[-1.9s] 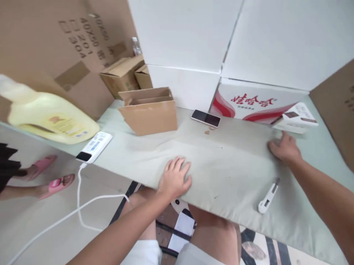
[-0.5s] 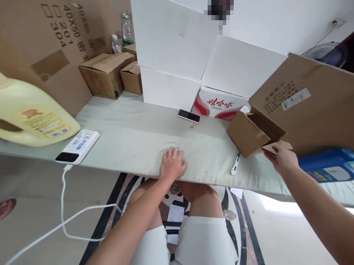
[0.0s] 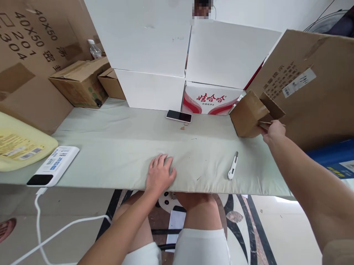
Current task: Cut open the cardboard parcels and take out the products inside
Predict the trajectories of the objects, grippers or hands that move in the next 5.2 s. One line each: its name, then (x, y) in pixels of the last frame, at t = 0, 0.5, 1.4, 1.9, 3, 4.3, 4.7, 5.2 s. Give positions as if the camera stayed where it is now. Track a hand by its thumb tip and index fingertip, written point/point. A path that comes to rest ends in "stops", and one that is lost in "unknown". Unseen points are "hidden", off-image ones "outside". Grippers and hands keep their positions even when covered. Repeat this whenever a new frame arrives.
plain open brown cardboard box: (253, 115) (245, 104) stops
cardboard parcel with green print: (82, 83) (82, 83) (82, 83) hidden (156, 132) (172, 137) (172, 153) (181, 160)
white utility knife: (233, 166) (233, 166) (233, 166) (233, 166) (233, 166) (233, 166) (236, 161) (254, 149)
left hand: (171, 168)/(171, 158) (171, 168)/(171, 158) (110, 104)/(101, 100) unknown
right hand: (269, 123)/(271, 121) (223, 114)/(217, 118) (177, 177)/(177, 168) (175, 176)/(175, 167) (183, 172)/(183, 169) (187, 170)/(185, 170) (230, 167)/(231, 160) (242, 159)/(237, 144)

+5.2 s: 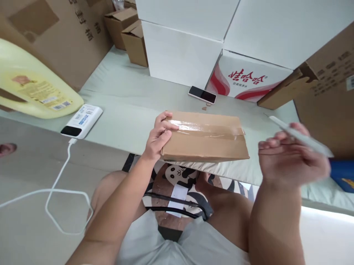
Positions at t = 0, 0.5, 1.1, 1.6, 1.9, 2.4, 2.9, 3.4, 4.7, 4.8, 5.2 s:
cardboard parcel with green print: (205, 136) (190, 127) (208, 136) (206, 136) (206, 137) (205, 137) (209, 138) (211, 139) (228, 134) (231, 133) (221, 136)
white utility knife: (301, 138) (259, 138) (305, 152) (300, 147) (298, 147) (299, 149) (308, 152) (257, 146) hidden hidden (250, 146)
left hand: (169, 134)/(176, 132) (170, 137)/(174, 130) (171, 135)/(170, 127) (171, 133)/(171, 125) (171, 134)/(171, 126) (171, 134)/(172, 126) (174, 134)/(172, 128) (174, 133)/(173, 127) (162, 133)/(174, 124) (165, 145)/(175, 126) (146, 121)/(166, 119)
right hand: (284, 145)/(280, 129) (269, 139)/(253, 144) (289, 141)/(285, 147) (272, 137)/(268, 144) (270, 137)/(266, 144) (272, 139)/(267, 142) (281, 142)/(275, 144) (252, 143)/(253, 137) (246, 149)/(235, 154) (242, 146)/(228, 146) (234, 154)/(223, 146)

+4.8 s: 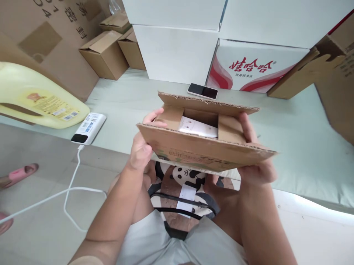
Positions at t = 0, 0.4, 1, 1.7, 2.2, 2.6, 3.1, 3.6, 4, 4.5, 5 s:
cardboard parcel with green print: (204, 137) (207, 138) (236, 150) (223, 151) (222, 137) (279, 144) (218, 115) (183, 99) stops
white Super Meal product box: (198, 128) (198, 128) (203, 138) (193, 137) (203, 120) (213, 105) (200, 65) outside (177, 149) (216, 160) (263, 115)
left hand: (148, 150)/(163, 129) (130, 125)/(155, 121) (206, 153)/(208, 139) (186, 149)/(198, 133) (191, 133)/(199, 120) (194, 113)/(201, 93) (181, 87)/(185, 48) unknown
right hand: (241, 146)/(227, 146) (231, 155)/(219, 146) (222, 157)/(213, 147) (228, 164)/(211, 160) (230, 147)/(212, 138) (272, 145)/(259, 132) (220, 139)/(234, 120) (193, 146)/(194, 125) (244, 148)/(223, 129) (251, 148)/(231, 133) (254, 139)/(245, 131)

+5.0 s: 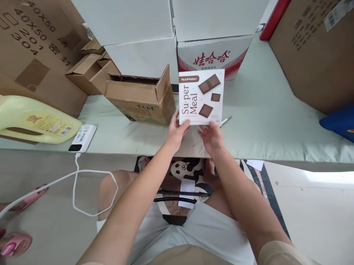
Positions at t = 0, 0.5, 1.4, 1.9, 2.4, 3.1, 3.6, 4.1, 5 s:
cardboard parcel with green print: (139, 99) (139, 99) (139, 99) (139, 99) (139, 99) (120, 103) (169, 83) (261, 92) (251, 60)
white Super Meal product box: (201, 97) (199, 84) (218, 80) (226, 71) (231, 66) (231, 66) (231, 66) (231, 66) hidden
left hand: (190, 119)/(182, 109) (178, 120)/(172, 100) (181, 145)/(182, 149) (182, 143)/(179, 149) (181, 144)/(179, 149) (164, 153)/(173, 156) (168, 151)/(174, 155) (170, 151)/(172, 157) (173, 150)/(167, 151)
right hand: (211, 119)/(209, 115) (210, 122)/(214, 103) (276, 96)/(278, 91) unknown

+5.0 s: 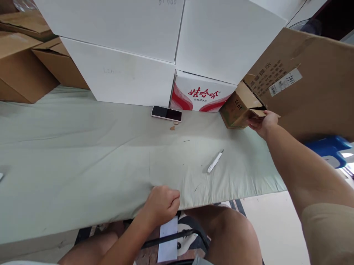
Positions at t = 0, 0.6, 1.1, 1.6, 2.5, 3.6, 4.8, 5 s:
white utility knife: (215, 161) (215, 161) (215, 161) hidden hidden (206, 192) (188, 196) (218, 184)
small plain taped cardboard parcel: (19, 68) (19, 68) (19, 68) (19, 79) (171, 167) (173, 181) (171, 175) (172, 174)
left hand: (174, 200)/(168, 206) (173, 205)/(166, 210) (151, 230)/(146, 239) (126, 219)/(131, 211) (106, 193)/(110, 158) (123, 214)/(116, 180) (125, 209)/(119, 176) (125, 207)/(118, 175)
right hand: (262, 113)/(256, 114) (223, 106)/(218, 111) (104, 134)/(105, 126) outside (204, 167)/(203, 158) (233, 209)/(208, 199) (183, 190)/(174, 195) (231, 186)/(218, 189)

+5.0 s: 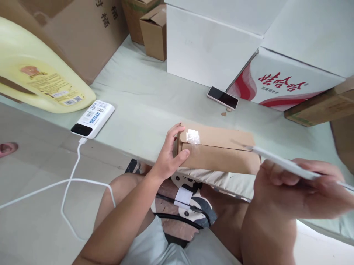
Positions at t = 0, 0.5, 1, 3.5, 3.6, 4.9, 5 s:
white utility knife: (293, 167) (265, 157) (263, 152) stops
small plain taped cardboard parcel: (217, 149) (228, 155) (248, 174) (205, 186) (205, 187) (158, 119) (153, 113)
yellow coconut water carton: hidden (211, 140) (211, 140) hidden (207, 151) (297, 134) (258, 144)
left hand: (188, 151)/(184, 128) (184, 141)/(181, 128) (188, 170)/(194, 156) (185, 147)/(177, 164) (184, 147)/(175, 163) (143, 119)/(144, 133) (144, 118)/(143, 133)
right hand: (315, 173)/(295, 170) (256, 161)/(260, 153) (286, 181)/(247, 166) (205, 173)/(190, 160) (224, 183)/(197, 166) (314, 173)/outside (272, 160)/(289, 124)

